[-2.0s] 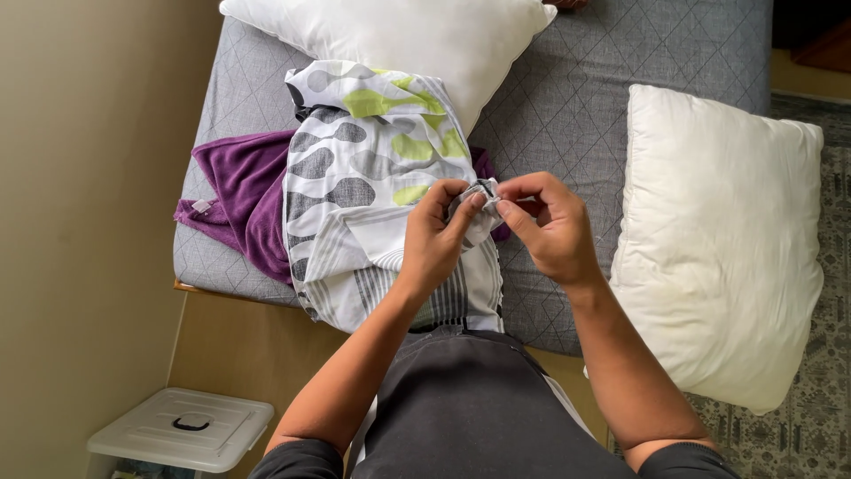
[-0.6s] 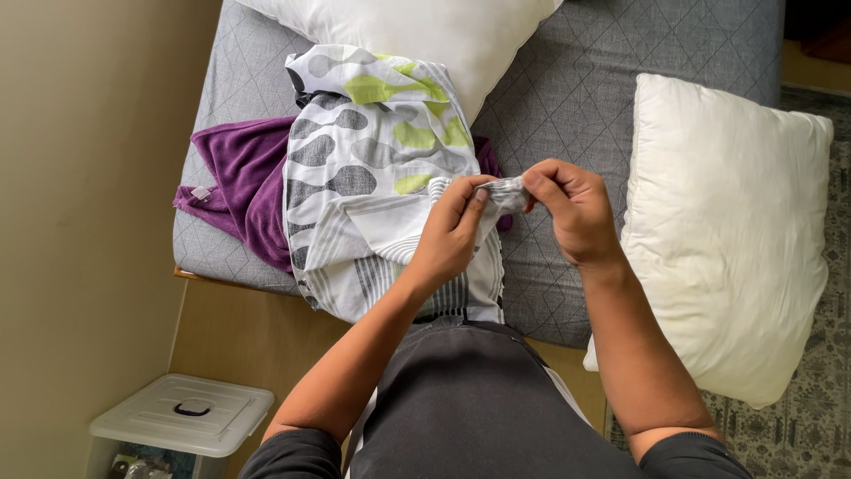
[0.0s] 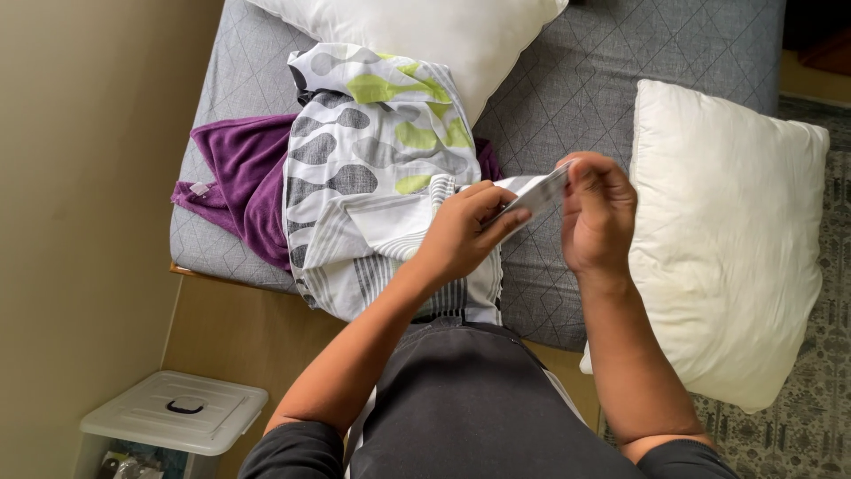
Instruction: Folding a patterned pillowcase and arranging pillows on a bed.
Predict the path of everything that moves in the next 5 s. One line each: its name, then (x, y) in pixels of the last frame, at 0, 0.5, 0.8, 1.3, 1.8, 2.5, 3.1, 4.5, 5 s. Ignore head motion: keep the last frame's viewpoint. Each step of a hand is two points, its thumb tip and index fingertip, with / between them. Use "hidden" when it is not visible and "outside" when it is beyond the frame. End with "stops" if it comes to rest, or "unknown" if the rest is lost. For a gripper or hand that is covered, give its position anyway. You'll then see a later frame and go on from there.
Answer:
grey and green striped pillowcase: (423, 253) (487, 247) (499, 255) (517, 252) (447, 284) (441, 281) (439, 277) (439, 289) (440, 278)
left hand: (517, 214)/(510, 210) (398, 208)/(386, 204) (455, 260)/(453, 209) (446, 213)/(443, 194) (484, 233)/(468, 198) (458, 199)/(464, 207) (472, 198)/(479, 197) (471, 233)/(466, 225) (465, 211)/(475, 205)
right hand: (588, 166)/(580, 164) (728, 132)/(716, 138) (675, 140)/(664, 152) (758, 155)/(739, 169) (477, 218)/(492, 204) (477, 223)/(486, 223) (473, 240)/(476, 222) (486, 223)/(481, 216) (495, 202)/(499, 199)

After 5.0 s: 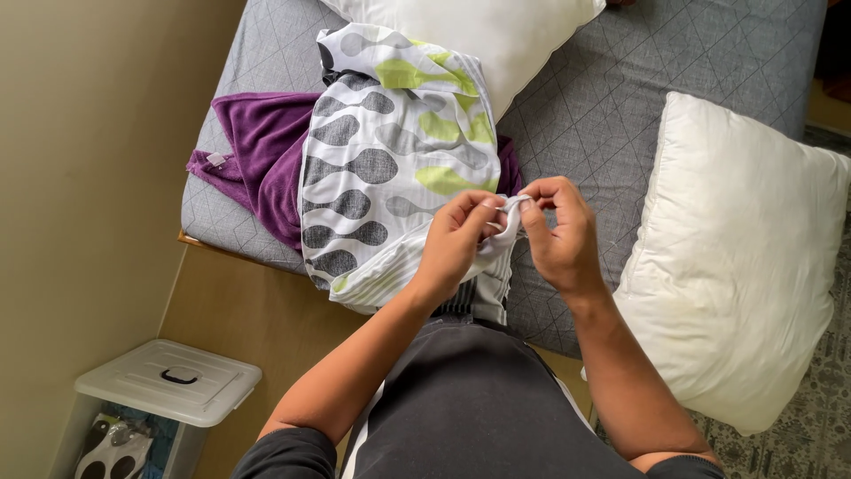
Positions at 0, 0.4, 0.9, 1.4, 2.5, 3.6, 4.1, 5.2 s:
left hand: (491, 208)/(500, 203) (506, 210)/(503, 196) (478, 188)/(492, 195) (504, 198)/(496, 212) (496, 196)/(501, 200) (515, 209)/(503, 187) (480, 184)/(488, 189) (504, 198)/(485, 200)
right hand: (525, 201)/(528, 199) (539, 193)/(546, 176) (530, 200)/(519, 202) (503, 232)/(510, 220) (506, 220)/(524, 219) (540, 180)/(541, 169) (515, 204)/(521, 210) (534, 186)/(544, 164)

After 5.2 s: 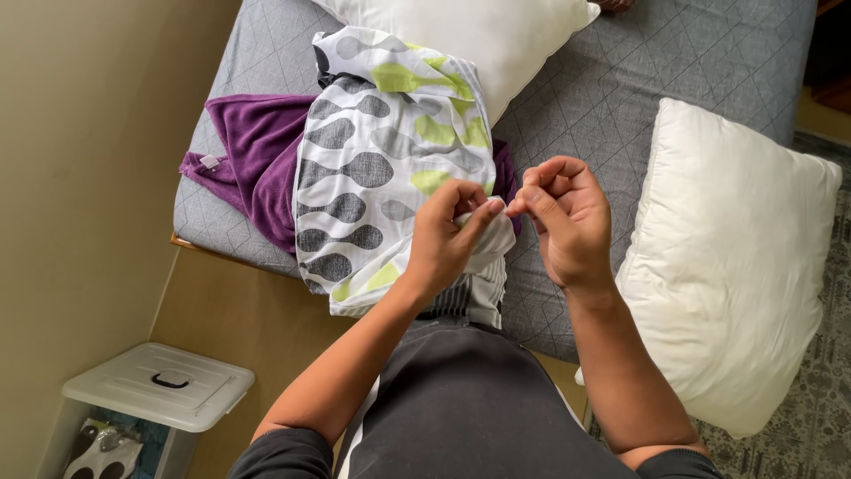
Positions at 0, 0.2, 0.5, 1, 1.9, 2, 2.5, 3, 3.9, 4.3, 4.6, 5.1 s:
grey and green striped pillowcase: (468, 266) (464, 271) (466, 264) (465, 263) (465, 267) (464, 264) (461, 252) (426, 230) (376, 147) (378, 211) (388, 225) (401, 152)
left hand: (500, 201)/(481, 203) (479, 198)/(474, 204) (481, 199)/(472, 184) (485, 211)/(480, 198) (503, 206)/(501, 192) (496, 201)/(492, 194) (470, 176)/(474, 180) (304, 93)/(319, 104) outside (222, 149)/(230, 146) (256, 164)/(262, 167) (321, 191)/(284, 170)
right hand: (530, 189)/(540, 168) (500, 208)/(496, 200) (525, 201)/(512, 199) (523, 197)/(516, 188) (524, 186)/(516, 191) (522, 183)/(514, 187) (504, 212)/(504, 209) (529, 248)/(526, 251) (636, 31)/(630, 33) (555, 193)/(543, 176) (553, 170)/(537, 160) (490, 167)/(516, 160)

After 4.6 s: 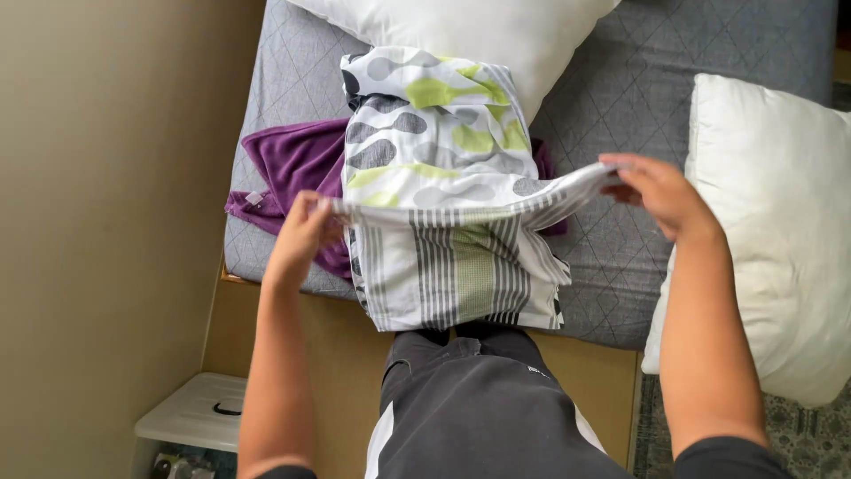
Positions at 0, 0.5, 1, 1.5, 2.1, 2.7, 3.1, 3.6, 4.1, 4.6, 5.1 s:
grey and green striped pillowcase: (459, 246) (448, 181) (450, 189) (446, 193) (444, 180) (451, 189) (458, 195) (302, 110) (312, 200) stops
smooth white pillow: (465, 27) (465, 27) (465, 27) (465, 27) (465, 27) (465, 27) (465, 27) (465, 27) (465, 27) (465, 27) (479, 11)
left hand: (325, 203)/(328, 204) (376, 216)/(336, 200) (367, 274)/(370, 276) (344, 303)/(343, 303) (396, 252)/(365, 223) (348, 232)/(347, 240) (387, 244)/(385, 240) (187, 104)/(183, 92) (419, 306)/(406, 283) (495, 202)/(483, 175) (442, 184)/(436, 171)
right hand: (623, 173)/(603, 164) (542, 172)/(563, 159) (544, 267)/(553, 273) (533, 309)/(541, 310) (537, 263)/(552, 262) (550, 224)/(535, 230) (557, 257)/(545, 259) (465, 179)/(463, 174) (501, 296)/(496, 292) (552, 163)/(542, 165) (499, 58)/(490, 79)

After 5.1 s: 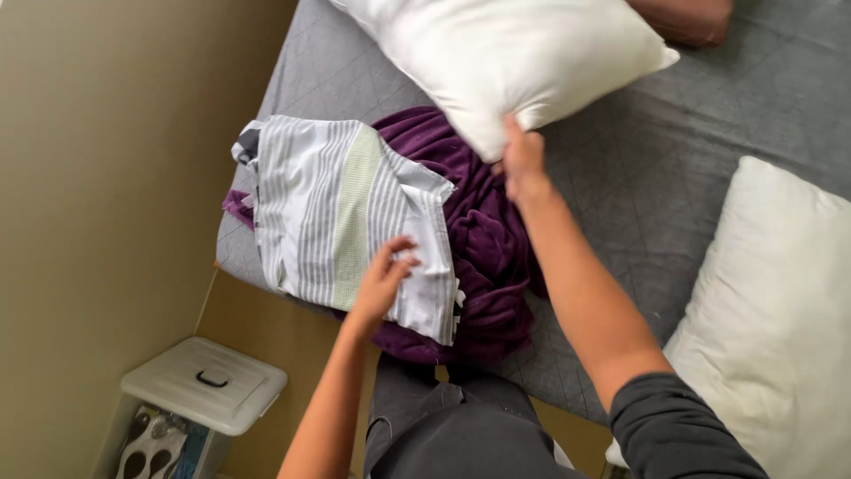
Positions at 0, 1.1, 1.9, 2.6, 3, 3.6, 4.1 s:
smooth white pillow: (512, 53) (419, 421) outside outside outside outside (850, 364)
left hand: (409, 264)/(410, 243) (336, 341)/(343, 287) (761, 447)/(765, 377) (755, 455)/(730, 386) outside (774, 382)/(728, 353) (755, 358)/(712, 327)
right hand: (504, 130)/(493, 148) (547, 366)/(541, 350) outside outside outside outside outside

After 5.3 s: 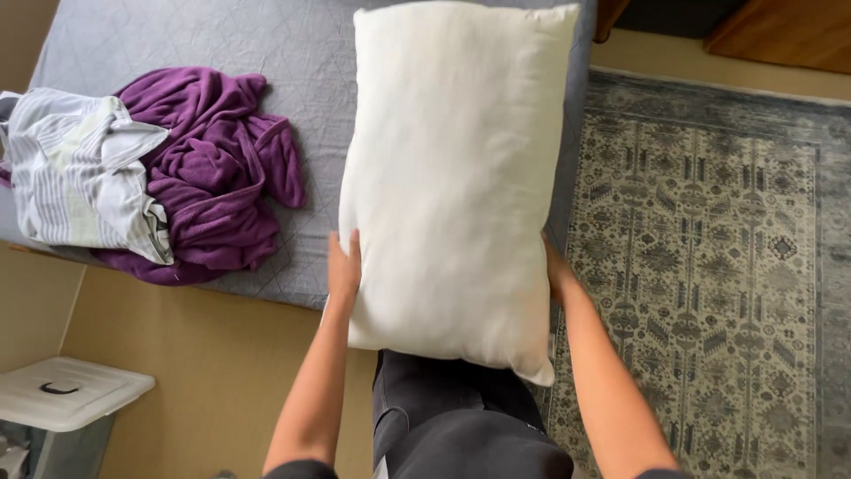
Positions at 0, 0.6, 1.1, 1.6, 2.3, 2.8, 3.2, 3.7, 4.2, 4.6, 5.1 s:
smooth white pillow: (455, 186) (459, 177) (465, 182) (422, 165) stops
left hand: (360, 235)/(337, 237) (431, 321)/(405, 284) (353, 326)/(329, 301) (398, 437)/(418, 405) (671, 472)/(675, 428) (724, 350)/(714, 311) (796, 258)/(789, 222) outside outside outside outside
right hand: (537, 228)/(565, 209) (476, 296)/(495, 262) (508, 309)/(536, 289) (478, 411)/(486, 405) outside/(699, 470) (792, 369)/(777, 348) (837, 264)/(820, 250) outside outside outside outside

